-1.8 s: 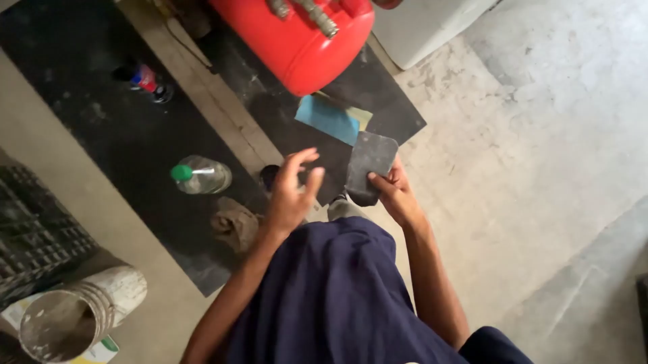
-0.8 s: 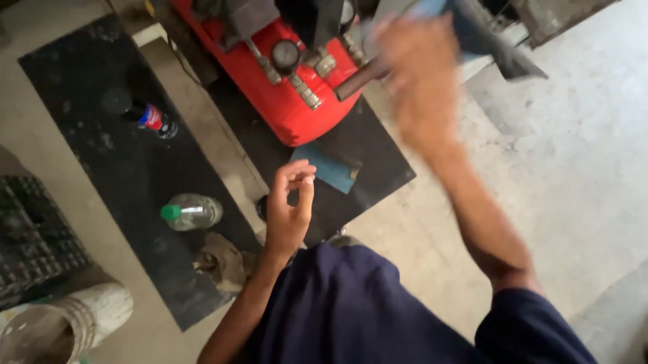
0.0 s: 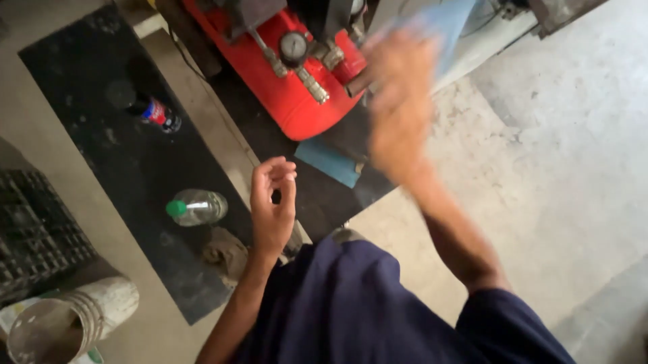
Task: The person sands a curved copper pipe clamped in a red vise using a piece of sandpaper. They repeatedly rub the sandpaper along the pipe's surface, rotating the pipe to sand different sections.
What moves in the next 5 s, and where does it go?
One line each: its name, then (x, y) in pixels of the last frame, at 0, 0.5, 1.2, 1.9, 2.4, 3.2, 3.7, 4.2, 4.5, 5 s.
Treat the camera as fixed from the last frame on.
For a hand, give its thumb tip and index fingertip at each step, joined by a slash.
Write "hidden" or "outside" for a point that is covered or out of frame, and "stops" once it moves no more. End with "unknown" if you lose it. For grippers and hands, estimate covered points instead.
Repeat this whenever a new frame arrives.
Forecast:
gray sandpaper sheet with blue backing: (435, 35) (428, 48) (457, 143) (406, 174) (478, 21) (445, 27) (453, 17) (451, 10) (448, 52) (386, 70)
left hand: (288, 176)/(284, 161) (284, 174)/(279, 159) (315, 184)/(314, 162) (379, 172)/(376, 164) (328, 145)/(324, 124) (294, 127)/(291, 114) (259, 123)/(254, 108) (310, 69)/(316, 51) (307, 89)/(314, 76) (358, 93)/(352, 79)
right hand: (388, 94)/(382, 42) (373, 107)/(355, 64) (504, 132)/(473, 118) (443, 162)/(411, 145) (452, 89)/(412, 23) (376, 72)/(353, 77) (466, 10)/outside (461, 35)/(438, 7) (427, 67)/(416, 29) (394, 93)/(394, 55)

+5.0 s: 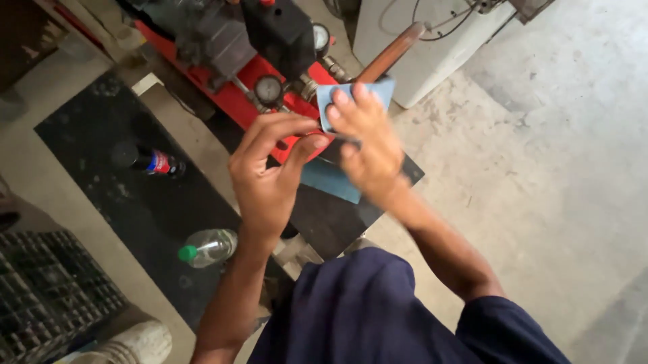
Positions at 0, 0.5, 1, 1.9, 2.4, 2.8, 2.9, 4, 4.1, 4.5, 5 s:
gray sandpaper sheet with blue backing: (352, 104) (367, 86) (388, 69) (411, 72) (386, 48) (378, 79) (392, 57) (425, 58) (405, 62) (383, 81) (481, 84)
left hand: (323, 136)/(315, 124) (329, 136)/(325, 124) (331, 155)/(327, 133) (316, 151)/(322, 135) (326, 127)/(314, 130) (289, 144)/(209, 107) (256, 152)/(197, 125) (272, 160)/(274, 147) (274, 158)/(275, 144) (251, 164)/(257, 147) (269, 199)/(270, 172)
right hand: (364, 124)/(357, 90) (368, 107)/(392, 71) (366, 103)/(380, 80) (379, 97)/(375, 54) (378, 79)/(355, 68) (332, 129)/(349, 124) (338, 116)/(354, 111) (359, 84)/(350, 60) (365, 86)/(360, 70) (337, 108)/(354, 112) (596, 40)/outside

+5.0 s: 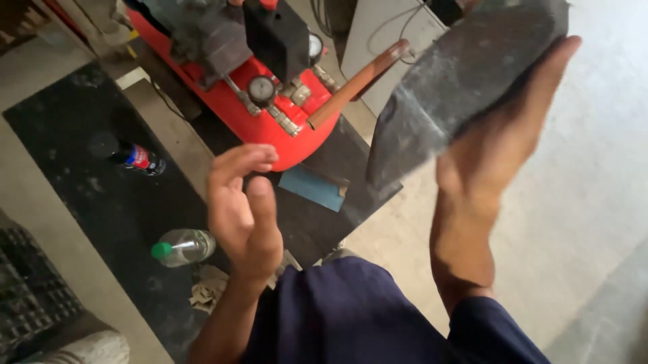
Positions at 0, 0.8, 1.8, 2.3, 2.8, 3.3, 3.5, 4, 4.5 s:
gray sandpaper sheet with blue backing: (461, 86) (379, 189) (382, 64) (346, 97) (368, 79) (368, 72) (382, 46) (419, 62) (406, 63)
left hand: (261, 179)/(263, 155) (372, 191)/(372, 177) (322, 127)/(280, 123) (319, 116)/(265, 101) (314, 115)/(270, 91) (316, 109)/(273, 88) (317, 111)/(274, 92) stops
right hand: (555, 52)/(515, 6) (390, 200)/(392, 185) (378, 114)/(352, 76) (352, 130)/(332, 103) (350, 109)/(368, 83) (360, 101)/(345, 76) (404, 70)/(377, 49) (425, 57)/(409, 65) (420, 77)/(404, 46)

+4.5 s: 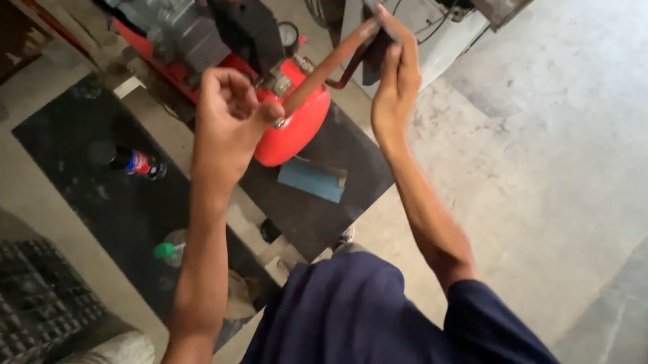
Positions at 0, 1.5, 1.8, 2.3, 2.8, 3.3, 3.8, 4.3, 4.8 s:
gray sandpaper sheet with blue backing: (377, 42) (347, 19) (349, 39) (360, 32) (369, 25) (344, 40) (320, 49) (334, 57) (350, 45)
right hand: (390, 56)/(374, 26) (352, 64)/(325, 56) (355, 78)/(324, 52) (361, 77)/(334, 46) (374, 89)/(349, 45) (339, 93)/(319, 63) (322, 92)/(290, 86) (346, 60)/(328, 66) (348, 60)/(330, 71)

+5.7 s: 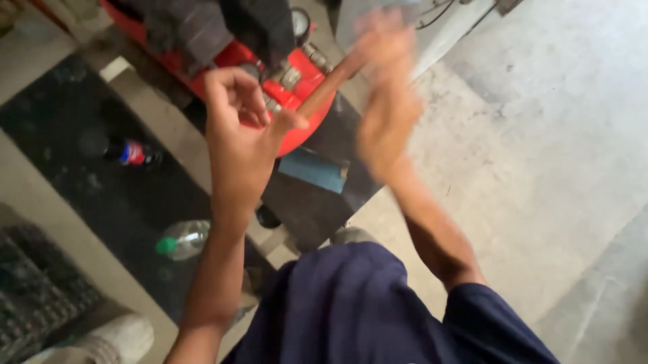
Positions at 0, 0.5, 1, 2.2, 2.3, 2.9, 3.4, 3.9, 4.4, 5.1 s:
gray sandpaper sheet with blue backing: (377, 25) (331, 87) (349, 50) (360, 85) (359, 90) (367, 61) (308, 139) (327, 103) (323, 81) (350, 59)
left hand: (298, 116)/(253, 96) (308, 115)/(245, 89) (308, 131)/(243, 106) (256, 161)/(272, 141) (253, 164)/(275, 146) (230, 177)/(256, 165) (259, 181)/(261, 159) (358, 105)/(322, 81) (352, 76)/(337, 87) (371, 62)/(367, 75)
right hand: (378, 87)/(354, 58) (356, 109)/(324, 80) (357, 91)/(336, 83) (425, 80)/(387, 65) (396, 93)/(381, 80) (369, 74)/(355, 69) (340, 106)/(316, 98) (355, 79)/(358, 92) outside (415, 15)/(398, 17)

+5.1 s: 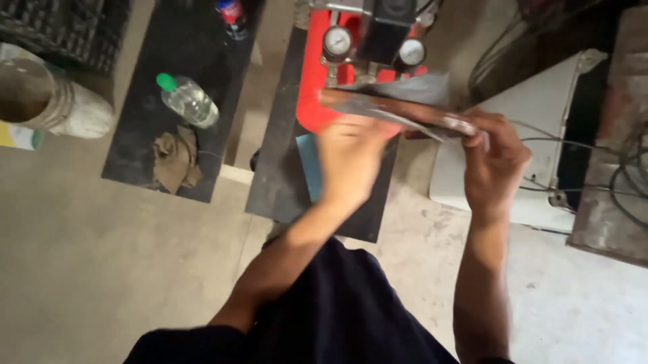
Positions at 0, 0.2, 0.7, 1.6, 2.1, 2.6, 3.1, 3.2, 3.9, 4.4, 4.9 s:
gray sandpaper sheet with blue backing: (390, 106) (321, 90) (319, 87) (386, 104) (310, 90) (363, 87) (355, 100) (421, 116) (378, 115) (347, 99) (121, 100)
left hand: (401, 126)/(386, 130) (348, 105)/(333, 102) (360, 110)/(348, 102) (393, 121)/(378, 125) (353, 118)/(348, 107) (389, 117)/(379, 111) (392, 127)/(374, 126) (433, 132)/(421, 133) (406, 127)/(389, 139) (376, 124)/(370, 114) (165, 111)/(161, 138)
right hand: (465, 134)/(458, 125) (463, 134)/(457, 123) (468, 134)/(460, 122) (457, 129)/(455, 129) (466, 132)/(464, 142) (460, 128)/(458, 128) (461, 134)/(456, 127) (461, 134)/(456, 125) (460, 135)/(456, 128) (462, 134)/(457, 126) (472, 138)/(471, 125)

